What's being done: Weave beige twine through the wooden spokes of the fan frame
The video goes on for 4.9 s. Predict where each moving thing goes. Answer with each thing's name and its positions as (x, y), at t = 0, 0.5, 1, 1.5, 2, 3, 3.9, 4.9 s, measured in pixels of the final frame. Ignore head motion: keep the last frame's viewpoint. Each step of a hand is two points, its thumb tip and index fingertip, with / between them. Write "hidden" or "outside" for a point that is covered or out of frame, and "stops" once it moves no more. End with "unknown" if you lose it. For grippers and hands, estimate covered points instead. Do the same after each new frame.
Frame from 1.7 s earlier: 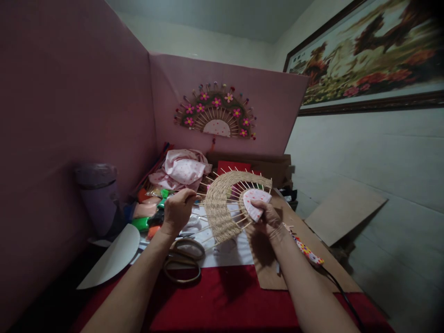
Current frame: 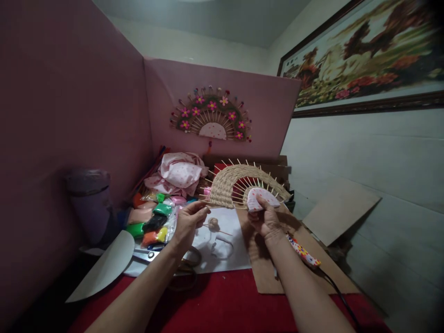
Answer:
woven fan frame with wooden spokes: (247, 185) (247, 184) (247, 182) (247, 183) (249, 182) (235, 196) (233, 202) (231, 206)
beige twine: (207, 208) (203, 207) (199, 205) (198, 204) (197, 199) (195, 194) (197, 204) (196, 203)
left hand: (209, 209)/(209, 203) (204, 202)/(204, 210) (200, 201)/(199, 202) (195, 199)/(198, 206) (188, 195)/(198, 198) (197, 199)/(196, 192) (198, 205)/(203, 190) (203, 202)/(203, 203)
right hand: (255, 197)/(257, 201) (250, 198)/(251, 199) (249, 199)/(249, 199) (250, 199)/(251, 199) (255, 198)/(254, 198) (252, 203)/(250, 199) (251, 204)/(251, 197) (249, 206)/(247, 199)

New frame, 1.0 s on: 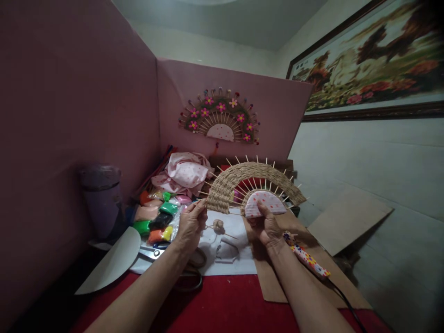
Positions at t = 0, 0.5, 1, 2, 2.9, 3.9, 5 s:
woven fan frame with wooden spokes: (255, 185) (255, 186) (257, 185) (242, 198) (240, 205) (237, 208) (239, 229)
beige twine: (206, 205) (206, 204) (205, 199) (203, 194) (205, 204) (204, 204) (201, 200)
left hand: (208, 202)/(206, 202) (203, 199)/(205, 207) (196, 194)/(205, 198) (205, 199)/(203, 192) (206, 206)/(211, 190) (211, 202)/(211, 203) (203, 201)/(201, 202)
right hand: (257, 202)/(257, 202) (258, 202)/(258, 202) (263, 201)/(261, 202) (259, 207)/(258, 202) (259, 207)/(258, 201) (257, 210)/(255, 202) (260, 217)/(253, 207)

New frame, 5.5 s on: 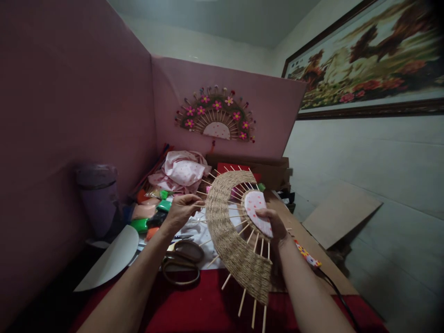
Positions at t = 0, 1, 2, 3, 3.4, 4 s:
woven fan frame with wooden spokes: (236, 228) (233, 235) (233, 240) (228, 247) (225, 250) (221, 252)
beige twine: (202, 203) (194, 197) (195, 205) (192, 199) (188, 202) (186, 199)
left hand: (205, 203)/(204, 204) (196, 198)/(194, 202) (201, 205)/(198, 206) (193, 198)/(189, 200) (191, 202)/(184, 206) (187, 196)/(187, 204)
right hand: (256, 213)/(244, 206) (254, 221)/(240, 214) (257, 227)/(244, 223) (252, 233)/(240, 230) (251, 237)/(245, 237) (250, 241)/(243, 239)

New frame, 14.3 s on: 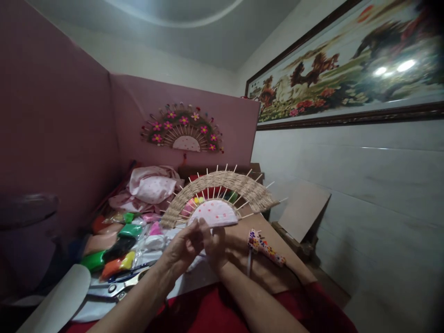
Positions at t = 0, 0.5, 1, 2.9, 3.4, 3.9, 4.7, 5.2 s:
woven fan frame with wooden spokes: (216, 197) (187, 217) (180, 220) (164, 207) (162, 203) (160, 200) (162, 202) (155, 200)
left hand: (198, 221)/(202, 220) (157, 206)/(167, 203) (150, 209)/(157, 205) (135, 207)/(144, 203) unknown

